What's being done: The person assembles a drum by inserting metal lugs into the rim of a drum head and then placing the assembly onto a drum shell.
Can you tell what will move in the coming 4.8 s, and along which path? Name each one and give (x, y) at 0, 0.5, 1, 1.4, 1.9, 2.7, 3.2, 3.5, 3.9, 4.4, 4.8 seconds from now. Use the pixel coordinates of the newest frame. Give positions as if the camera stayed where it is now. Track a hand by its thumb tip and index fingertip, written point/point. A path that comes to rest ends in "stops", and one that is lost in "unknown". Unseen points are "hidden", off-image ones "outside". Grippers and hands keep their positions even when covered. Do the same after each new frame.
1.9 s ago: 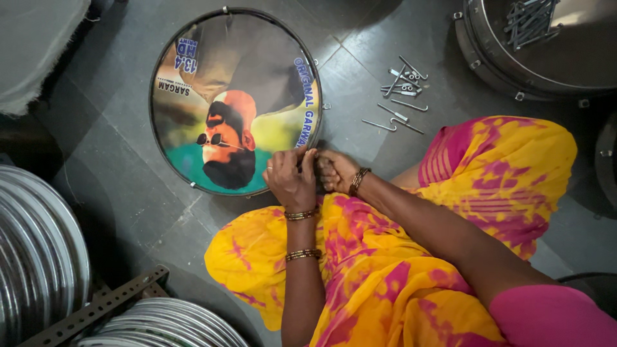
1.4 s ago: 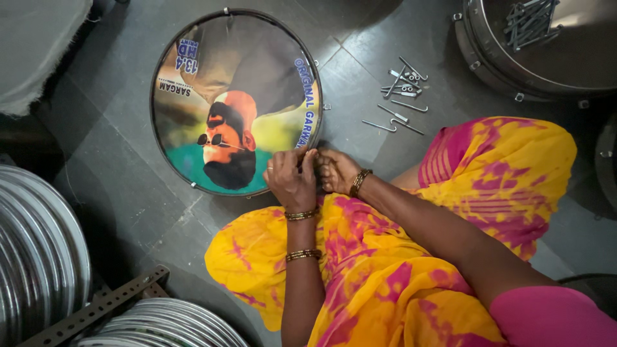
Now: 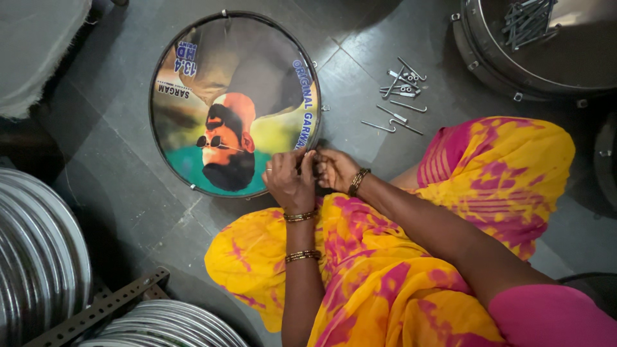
left hand: (312, 151)/(303, 149) (311, 153)/(302, 149) (313, 152)/(303, 149) (312, 152)/(303, 149) (312, 152)/(303, 149) (312, 152)/(302, 149) (312, 152)/(302, 149) (312, 153)/(303, 149) (321, 154)/(307, 147) (228, 164)/(202, 161) (217, 172)/(197, 176)
right hand: (322, 149)/(322, 160) (318, 150)/(322, 164) (321, 149)/(321, 159) (319, 148)/(321, 161) (322, 151)/(321, 160) (318, 149)/(325, 162) (320, 149)/(320, 159) (319, 149)/(322, 161) (326, 141)/(319, 152) (357, 110)/(337, 125) (343, 123)/(326, 137)

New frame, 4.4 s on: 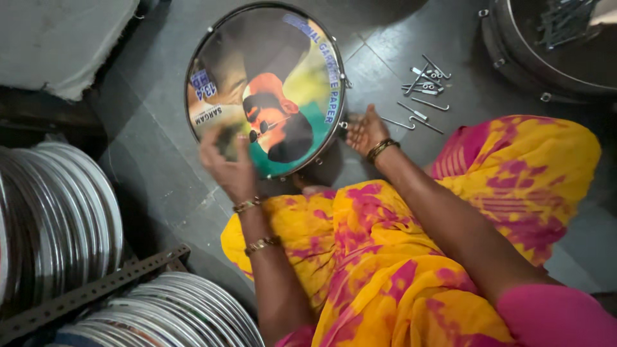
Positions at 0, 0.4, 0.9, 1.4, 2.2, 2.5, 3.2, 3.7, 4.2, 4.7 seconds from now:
drum with printed portrait head: (265, 91) (264, 86) (275, 84) (273, 87) (252, 73) (254, 74) (251, 73) (249, 71) (244, 69) (248, 60)
metal hook bolt: (416, 80) (416, 80) (416, 80) (416, 80) (416, 80) (409, 82) (334, 115) (330, 117) (324, 121) (329, 114)
left hand: (243, 138)/(219, 133) (233, 152)/(214, 155) (287, 167)/(277, 185) (310, 172)/(299, 135) (300, 137)/(302, 100) (301, 137)/(303, 101) (302, 130)/(303, 102) (299, 132)/(300, 100) (321, 123)/(314, 106) (322, 115)/(313, 104)
right hand: (372, 103)/(351, 117) (357, 115)/(340, 129) (362, 117)/(345, 129) (356, 120)/(335, 135) (417, 73)/(411, 66) (408, 83)/(410, 79) (342, 110)/(339, 108) (335, 120)/(334, 115) stops

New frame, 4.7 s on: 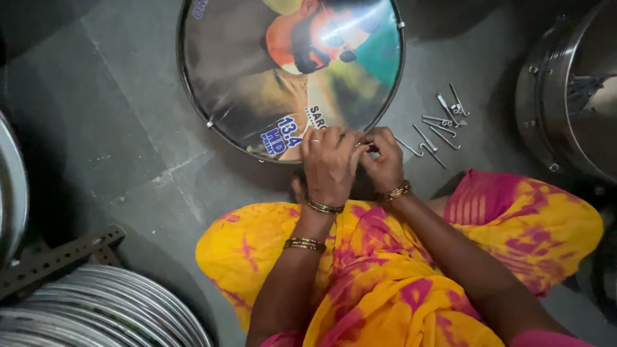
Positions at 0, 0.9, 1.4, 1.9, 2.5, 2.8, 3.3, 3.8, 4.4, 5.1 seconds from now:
drum with printed portrait head: (291, 58) (289, 50) (293, 49) (298, 64) (296, 75) (300, 77) (297, 76) (302, 74) (303, 63) (303, 65)
metal hook bolt: (362, 144) (360, 140) (359, 143) (353, 149) (355, 155) (354, 157) (350, 156) (350, 154) (351, 150) (352, 146)
metal sleeve nut: (446, 122) (446, 122) (446, 122) (446, 122) (446, 122) (446, 122) (425, 114) (348, 162) (347, 162) hidden
left hand: (363, 148)/(356, 133) (365, 140)/(359, 127) (368, 139)/(357, 129) (365, 151)/(353, 145) (363, 160)/(354, 153) (364, 166)/(354, 157) (358, 164)/(349, 157) (357, 157)/(347, 151) (360, 151)/(349, 145) (361, 148)/(348, 145)
right hand: (360, 150)/(365, 141) (362, 144)/(365, 140) (361, 147)/(367, 140) (348, 152)/(355, 147) (460, 108)/(460, 103) (460, 113)/(461, 112) (426, 105)/(425, 103) (355, 152)/(351, 153) (353, 149)/(348, 148) (347, 143)/(340, 145)

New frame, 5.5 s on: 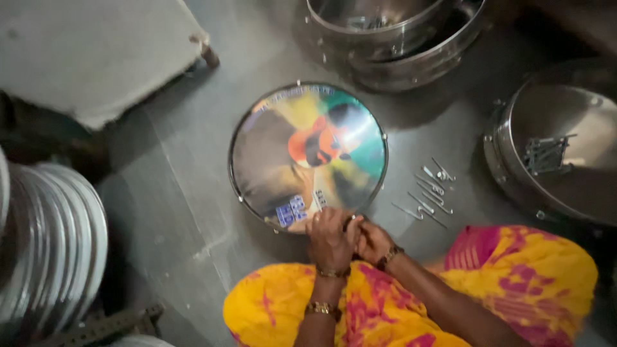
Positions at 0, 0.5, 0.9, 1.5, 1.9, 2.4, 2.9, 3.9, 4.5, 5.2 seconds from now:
left hand: (358, 216)/(345, 217) (359, 222)/(351, 217) (359, 221)/(352, 214) (367, 219)/(360, 216) stops
right hand: (359, 217)/(356, 217) (365, 220)/(354, 221) (364, 222)/(358, 223) (363, 220)/(360, 226) (366, 217)/(357, 226) (362, 222)/(358, 228) (363, 220)/(353, 225) (361, 220)/(357, 226) (362, 221)/(360, 231) (362, 219)/(360, 232)

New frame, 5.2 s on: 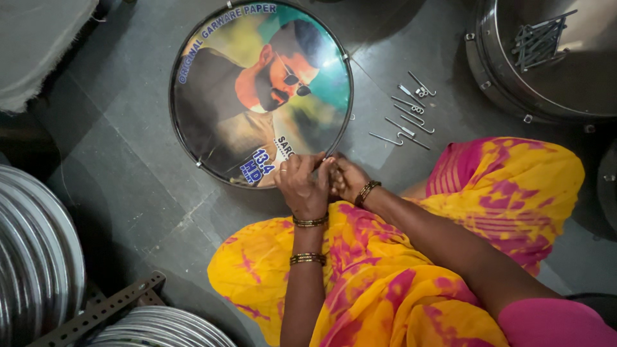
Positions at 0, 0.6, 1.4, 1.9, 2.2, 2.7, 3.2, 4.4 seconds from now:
right hand: (337, 153)/(337, 168) (336, 154)/(332, 165) (338, 155)/(332, 166) (331, 169)/(346, 155) (339, 165)/(354, 143) (331, 172)/(341, 150) (332, 162)/(326, 168) (332, 157)/(334, 169)

